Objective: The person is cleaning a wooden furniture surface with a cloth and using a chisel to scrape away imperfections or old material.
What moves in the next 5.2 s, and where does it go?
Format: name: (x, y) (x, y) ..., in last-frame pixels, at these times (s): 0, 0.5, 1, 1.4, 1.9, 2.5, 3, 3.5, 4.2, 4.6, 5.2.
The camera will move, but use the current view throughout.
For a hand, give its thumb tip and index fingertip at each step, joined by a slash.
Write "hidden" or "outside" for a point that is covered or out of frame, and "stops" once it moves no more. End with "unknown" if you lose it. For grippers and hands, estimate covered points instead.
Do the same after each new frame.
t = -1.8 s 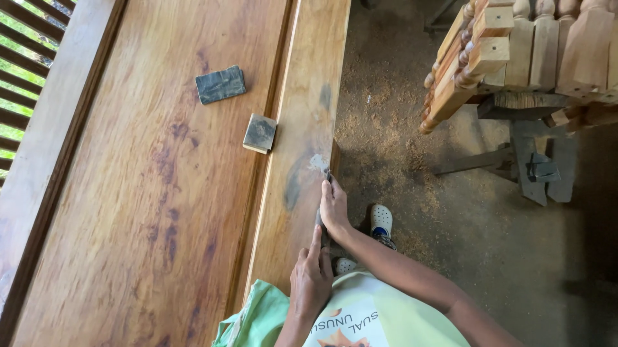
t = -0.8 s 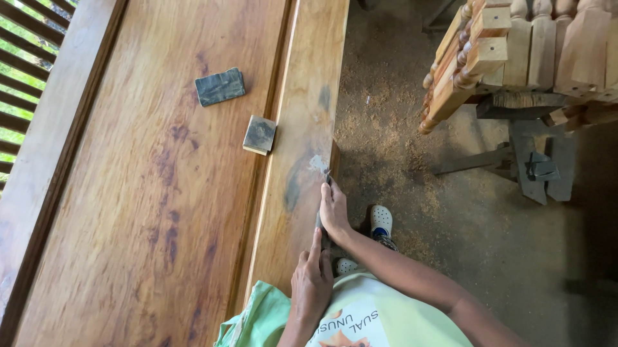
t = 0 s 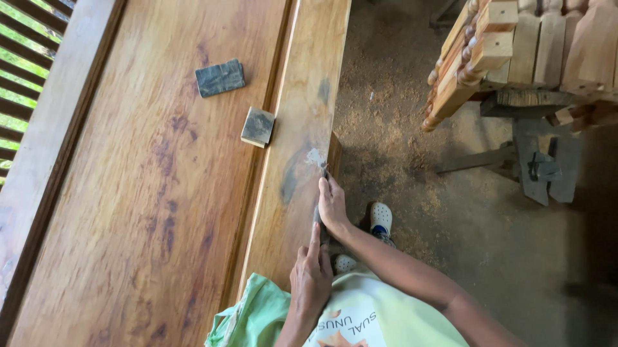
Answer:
dark-handled chisel: (319, 214) (317, 216) (318, 217) (317, 215) (318, 211) (318, 211) (318, 215) (298, 220) (281, 226) (284, 222) (329, 230)
left hand: (324, 252)/(314, 227) (322, 255)/(314, 227) (323, 254)/(314, 227) (322, 252)/(314, 227) (324, 252)/(315, 226) (323, 252)/(315, 227) (324, 253)/(314, 228) (304, 264)/(287, 236) (299, 263)/(274, 242) (313, 251)/(286, 240) (351, 264)/(328, 250)
right hand: (323, 181)/(315, 175) (322, 183)/(315, 175) (322, 181)/(315, 177) (321, 182)/(313, 178) (321, 180)/(313, 178) (321, 181)/(313, 177) (321, 184)/(314, 179) (329, 178)/(329, 178) (323, 181)/(324, 190) (319, 195)/(323, 201) (354, 191)/(355, 193)

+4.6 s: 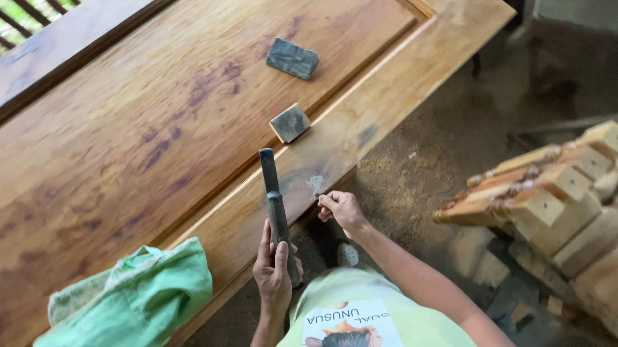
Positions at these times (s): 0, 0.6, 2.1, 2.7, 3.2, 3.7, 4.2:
dark-handled chisel: (276, 204) (309, 238) (296, 232) (299, 225) stops
left hand: (284, 247)/(267, 221) (309, 279)/(296, 253) (282, 268)/(286, 234) (283, 263)/(289, 231) stops
right hand: (321, 200)/(321, 207) (353, 217)/(353, 219) (296, 191)/(301, 213) (307, 183)/(302, 201) (306, 184)/(312, 194) (308, 185)/(301, 199) (307, 185)/(302, 203)

